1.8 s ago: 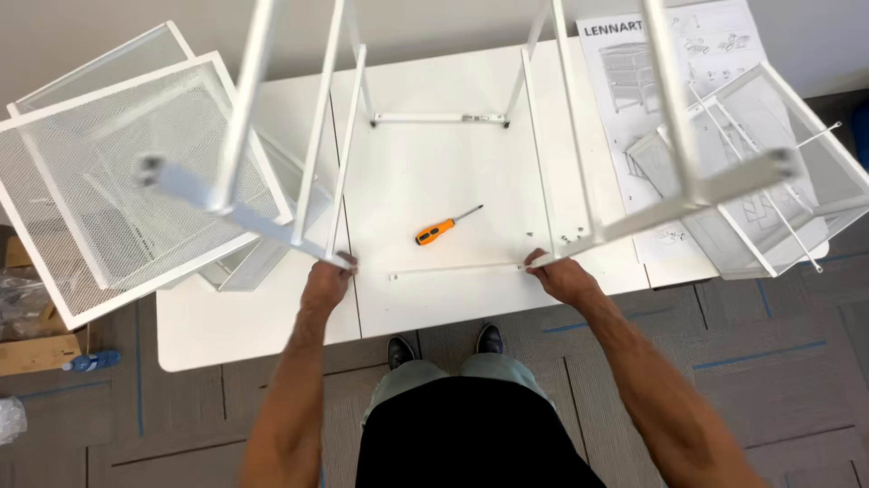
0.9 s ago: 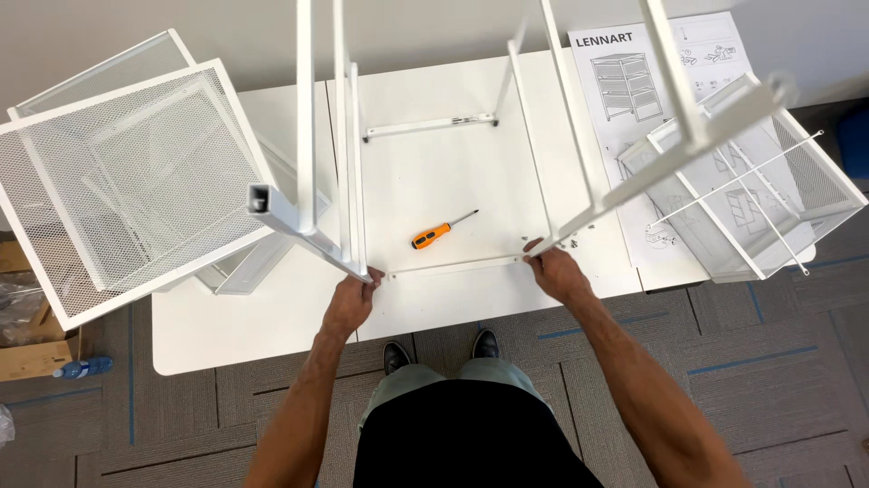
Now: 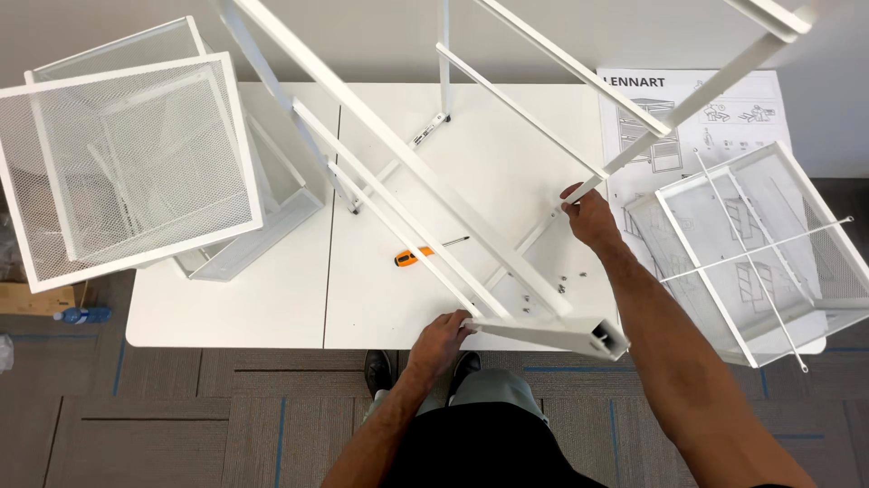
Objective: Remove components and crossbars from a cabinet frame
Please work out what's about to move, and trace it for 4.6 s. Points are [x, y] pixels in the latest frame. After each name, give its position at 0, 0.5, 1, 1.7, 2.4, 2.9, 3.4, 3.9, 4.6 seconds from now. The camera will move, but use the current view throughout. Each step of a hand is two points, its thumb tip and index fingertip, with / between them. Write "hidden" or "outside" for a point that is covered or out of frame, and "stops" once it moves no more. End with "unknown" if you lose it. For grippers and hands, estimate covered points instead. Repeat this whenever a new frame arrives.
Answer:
white ladder-like side frame: [401, 217] [414, 222] [419, 218] [422, 248] [420, 274] [433, 289] [427, 292] stops
white crossbar with label: [401, 160] [396, 163] [383, 170] [349, 208] [361, 178] [333, 140] [339, 114] [347, 82] [330, 97]
left hand: [471, 330]/[467, 317] [349, 247]/[354, 230] [328, 189]/[330, 182] [313, 238]/[313, 236] [316, 247]/[311, 235] [314, 245]/[321, 239] [327, 238]/[325, 230] [333, 230]/[329, 216] [314, 284]/[321, 273]
right hand: [565, 205]/[563, 198] [582, 243]/[586, 225] [483, 329]/[482, 309] [480, 335]/[482, 324] [507, 331]/[510, 318] [574, 297]/[532, 284] [542, 310]/[519, 300] [532, 322]/[533, 309] [525, 311]/[527, 295]

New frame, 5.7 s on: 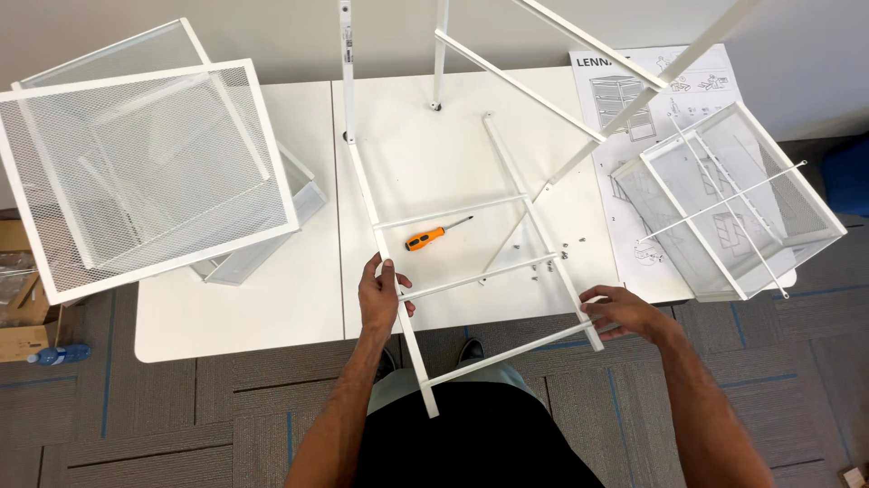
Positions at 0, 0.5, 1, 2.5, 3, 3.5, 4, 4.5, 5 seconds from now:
white ladder-like side frame: [466, 241] [482, 222] [504, 216] [501, 210] [506, 193] [502, 197] [500, 190] stops
white crossbar with label: [348, 65] [341, 72] [352, 100] [354, 152] [357, 164] [349, 172] [345, 162] stops
left hand: [386, 263]/[383, 259] [419, 256]/[410, 252] [454, 257]/[440, 254] [367, 159]/[350, 149] [367, 166]/[364, 165] [363, 169]/[363, 167] [361, 163]/[360, 160] [366, 164]/[366, 160] [359, 169]/[361, 156]
right hand: [579, 306]/[580, 300] [592, 266]/[596, 257] [577, 284]/[578, 267] [506, 303]/[508, 277] [408, 228]/[409, 207] [374, 194]/[375, 197] [372, 188]/[373, 201] stops

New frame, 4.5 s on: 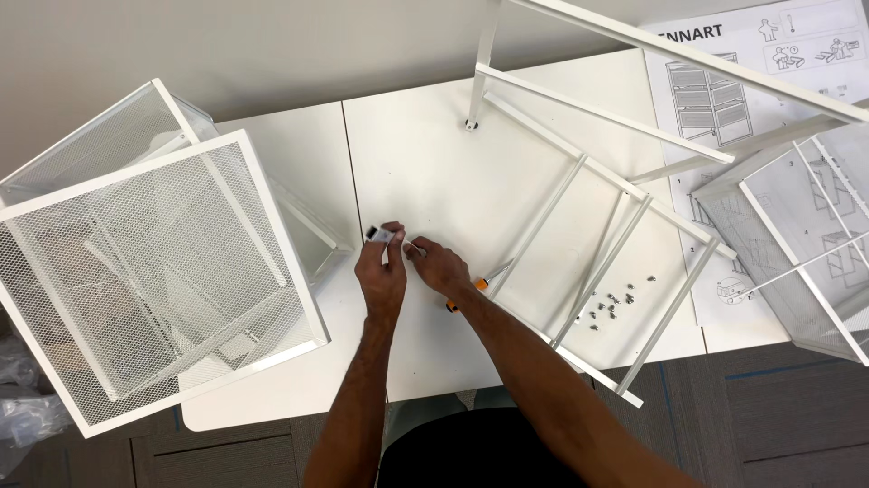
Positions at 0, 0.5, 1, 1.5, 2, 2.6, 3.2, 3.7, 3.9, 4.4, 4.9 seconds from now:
white crossbar with label: [383, 237] [381, 232] [383, 247] [385, 246] [380, 246] [390, 251] [389, 254] [390, 260] [379, 254] [384, 248] [404, 251]
white square mesh panel: [159, 278] [159, 278] [159, 278] [159, 278] [159, 278] [159, 278] [159, 278] [159, 278] [159, 278] [159, 278] [175, 286]
left hand: [399, 234]/[399, 229] [391, 239]/[392, 220] [392, 242]/[398, 233] [396, 245]/[392, 227] [395, 245]/[397, 236] [399, 246]/[399, 240] [396, 248]/[399, 239] [393, 251]/[402, 243] [391, 248]/[400, 243] [404, 251]/[387, 223] [321, 388]/[291, 341]
right hand: [407, 243]/[409, 251] [409, 243]/[408, 256] [408, 243]/[406, 260] [399, 245]/[405, 262] [396, 246]/[407, 271] [403, 248]/[412, 273] [398, 245]/[413, 275] [403, 245]/[413, 272] [403, 245]/[412, 273] [405, 245]/[415, 272] [409, 265]/[415, 242]

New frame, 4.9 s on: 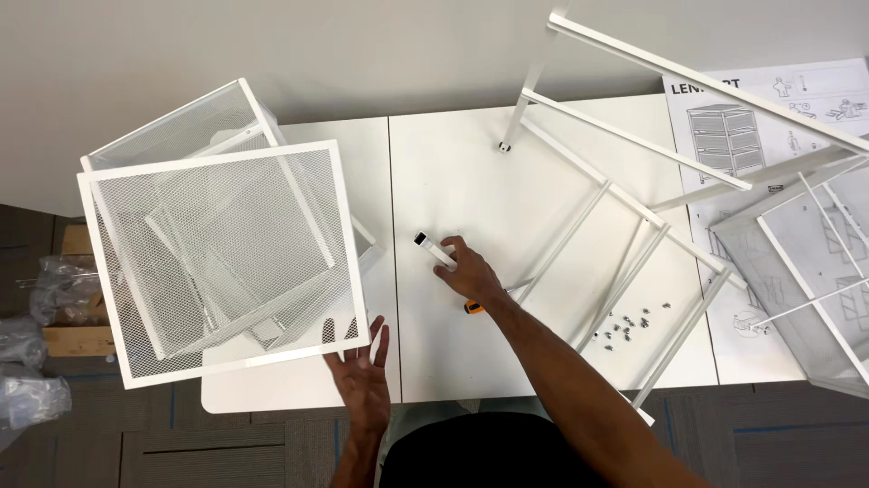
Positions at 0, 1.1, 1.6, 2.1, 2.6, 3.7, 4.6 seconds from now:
white crossbar with label: [437, 252] [422, 238] stops
white square mesh panel: [225, 262] [247, 367] [240, 373] [213, 230] [215, 231] [172, 233] [208, 231]
left hand: [356, 363]/[327, 322] [372, 453]/[350, 471] outside/[126, 460] [92, 307]/[97, 298] [110, 287]/[128, 280] [83, 300]/[91, 285] [97, 230]/[76, 201]
right hand: [438, 268]/[445, 247] [404, 390]/[400, 347] [411, 377]/[408, 328] [332, 207]/[331, 182] [330, 193]/[338, 180] [283, 233]/[310, 198] [318, 225]/[335, 215]

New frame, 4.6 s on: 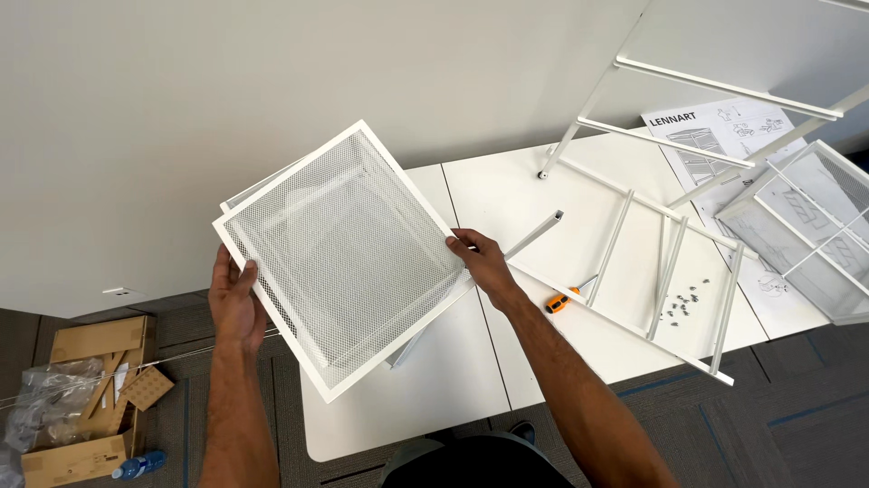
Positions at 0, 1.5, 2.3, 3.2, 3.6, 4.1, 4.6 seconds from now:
white square mesh panel: [345, 258] [341, 238] stops
left hand: [252, 265]/[226, 243] [177, 320]/[166, 325] [547, 241]/[537, 235] [549, 243]/[544, 236] [539, 252]/[541, 250] [533, 250]/[542, 246] [534, 257]/[526, 245]
right hand: [445, 238]/[448, 233] [505, 286]/[493, 300] [526, 268]/[519, 260] [517, 261]/[512, 270] stops

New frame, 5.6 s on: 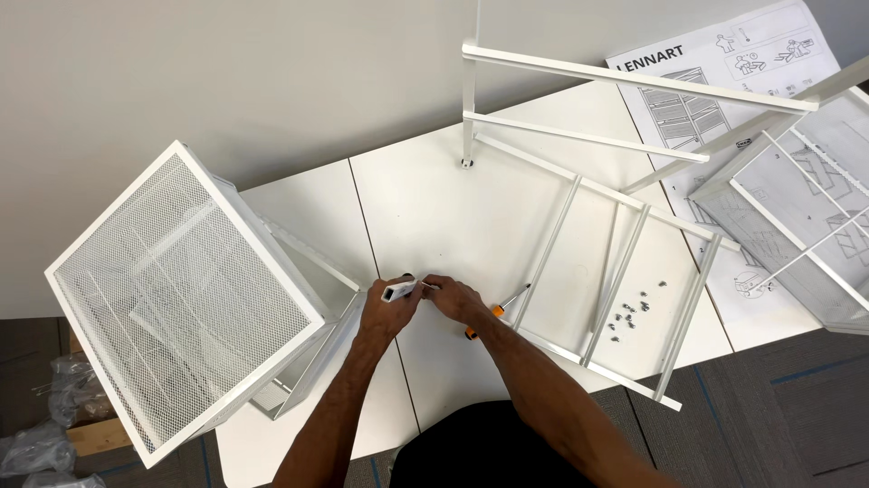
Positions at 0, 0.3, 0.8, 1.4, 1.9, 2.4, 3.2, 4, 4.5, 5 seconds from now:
white ladder-like side frame: [608, 113] [608, 113] [608, 113] [608, 113] [608, 113] [608, 113] [608, 113] [610, 101] [580, 125] [581, 143]
white crossbar with label: [402, 289] [380, 270] [420, 296] [387, 368] [391, 354] [415, 348] stops
plain white crossbar: [607, 258] [607, 258] [607, 258] [607, 258] [607, 258] [607, 258] [607, 258] [607, 258] [622, 258] [630, 260]
left hand: [417, 289]/[414, 288] [416, 265]/[406, 280] [419, 348]/[412, 337] [399, 419]/[389, 402] [407, 386]/[390, 358] [433, 299]/[435, 286] [465, 318]/[452, 314] [489, 112]/[478, 92] [465, 145]/[457, 140] [473, 181]/[462, 170]
right hand: [417, 287]/[422, 284] [422, 284]/[426, 284] [421, 289]/[422, 287] [446, 304]/[438, 287] [477, 321]/[471, 301] [556, 266]/[550, 246] [565, 206]/[561, 195] [582, 201]/[575, 184] [654, 163]/[672, 138] [649, 168]/[661, 152]

